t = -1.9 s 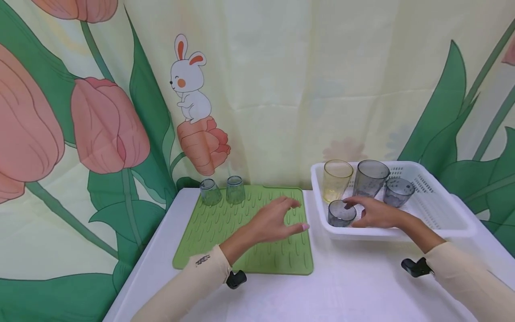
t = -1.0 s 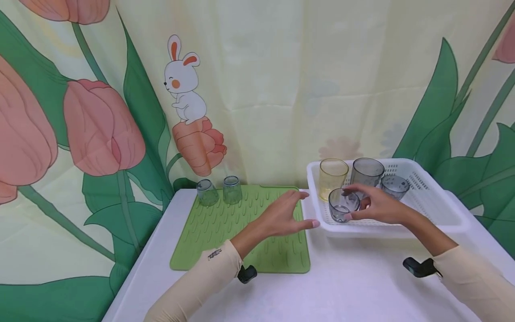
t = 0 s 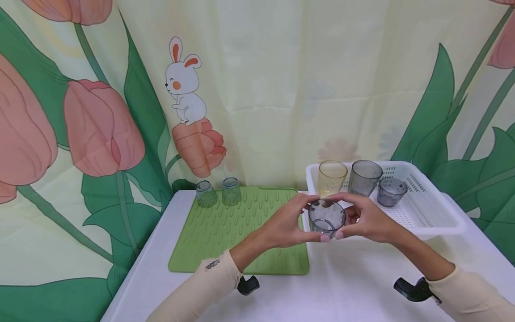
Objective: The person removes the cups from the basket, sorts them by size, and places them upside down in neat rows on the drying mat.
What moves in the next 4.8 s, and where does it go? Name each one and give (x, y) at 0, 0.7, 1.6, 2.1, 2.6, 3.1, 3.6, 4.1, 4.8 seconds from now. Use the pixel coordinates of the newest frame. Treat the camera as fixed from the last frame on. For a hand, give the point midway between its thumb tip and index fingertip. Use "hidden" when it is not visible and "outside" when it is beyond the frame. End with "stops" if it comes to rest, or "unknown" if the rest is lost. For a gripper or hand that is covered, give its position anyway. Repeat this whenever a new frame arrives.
small gray cup: (327, 219) (315, 216) (306, 213) (306, 220) (301, 229) (293, 231) (281, 234) (265, 218) (253, 189)
left hand: (328, 219) (317, 215) (303, 210) (298, 221) (292, 230) (288, 237) (278, 241) (249, 245) (202, 254)
right hand: (333, 219) (323, 224) (316, 225) (319, 225) (314, 225) (304, 227) (287, 229) (269, 210) (254, 182)

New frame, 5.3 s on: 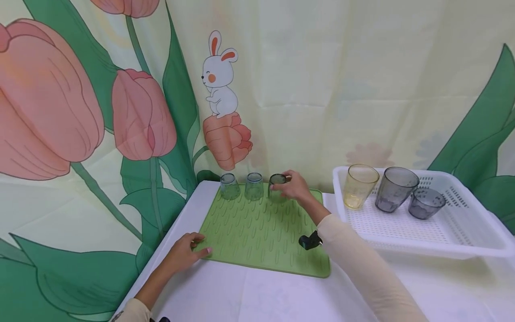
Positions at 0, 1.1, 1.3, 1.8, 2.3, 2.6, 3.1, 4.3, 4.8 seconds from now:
left hand: (209, 246) (205, 249) (205, 249) (206, 250) (205, 251) (206, 251) (222, 241) (295, 228) (307, 228)
right hand: (279, 181) (276, 183) (277, 183) (278, 183) (281, 181) (281, 181) (282, 195) (340, 231) (387, 213)

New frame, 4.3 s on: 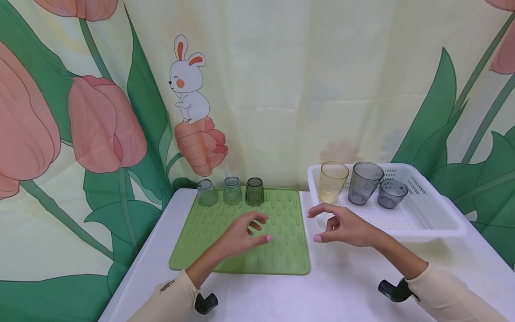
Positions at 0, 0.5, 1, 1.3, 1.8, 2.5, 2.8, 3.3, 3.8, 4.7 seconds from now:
small gray cup: (391, 194) (391, 194) (391, 194) (391, 194) (391, 194) (391, 194) (392, 194) (391, 194) (387, 196) (402, 187)
left hand: (273, 230) (285, 228) (291, 229) (295, 228) (300, 223) (303, 223) (303, 225) (301, 223) (302, 225) (308, 224)
right hand: (316, 229) (357, 207) (396, 187) (403, 187) (402, 190) (404, 191) (405, 189) (402, 191) (397, 193) (409, 186)

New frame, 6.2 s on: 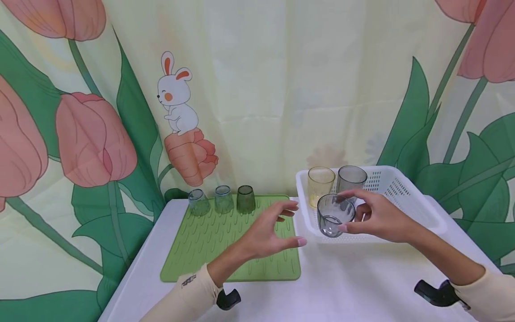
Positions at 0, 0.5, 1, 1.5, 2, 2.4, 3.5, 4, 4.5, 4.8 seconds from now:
small gray cup: (336, 215) (308, 230) (300, 234) (297, 229) (292, 228) (293, 229) (280, 230) (271, 233) (260, 233) (258, 225)
left hand: (305, 223) (307, 230) (300, 232) (296, 228) (292, 226) (287, 228) (280, 238) (272, 241) (257, 243) (242, 247)
right hand: (343, 213) (315, 231) (311, 234) (294, 247) (294, 247) (303, 241) (294, 229) (282, 230) (267, 229) (265, 220)

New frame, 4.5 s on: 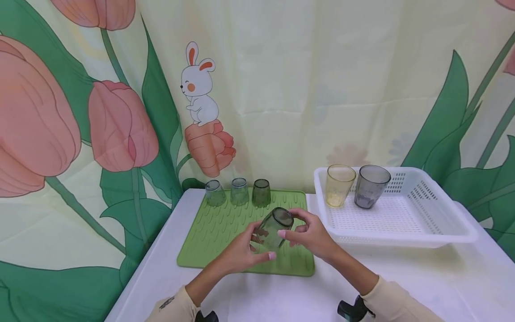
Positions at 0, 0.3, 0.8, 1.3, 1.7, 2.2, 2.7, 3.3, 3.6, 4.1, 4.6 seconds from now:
small gray cup: (275, 228) (274, 220) (277, 210) (279, 203) (280, 197) (283, 194) stops
left hand: (273, 237) (257, 241) (227, 249) (208, 251) (201, 254) (198, 256) (197, 257) (197, 258) (197, 258) (197, 257) (202, 253)
right hand: (284, 224) (281, 216) (282, 206) (283, 198) (285, 193) stops

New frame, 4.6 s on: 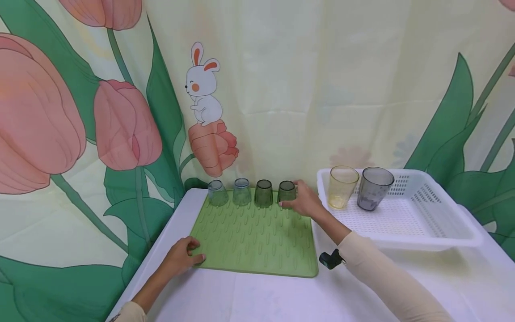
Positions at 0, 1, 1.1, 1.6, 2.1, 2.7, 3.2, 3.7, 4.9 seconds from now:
large gray cup: (374, 189) (374, 189) (374, 189) (374, 189) (374, 189) (374, 189) (374, 189) (374, 189) (386, 194)
left hand: (204, 253) (248, 239) (251, 238) (257, 232) (268, 229) (277, 222) (279, 221) (281, 221) (303, 216)
right hand: (290, 193) (312, 228) (319, 227) (353, 201) (386, 173) (390, 174) (385, 181) (382, 182) (393, 184)

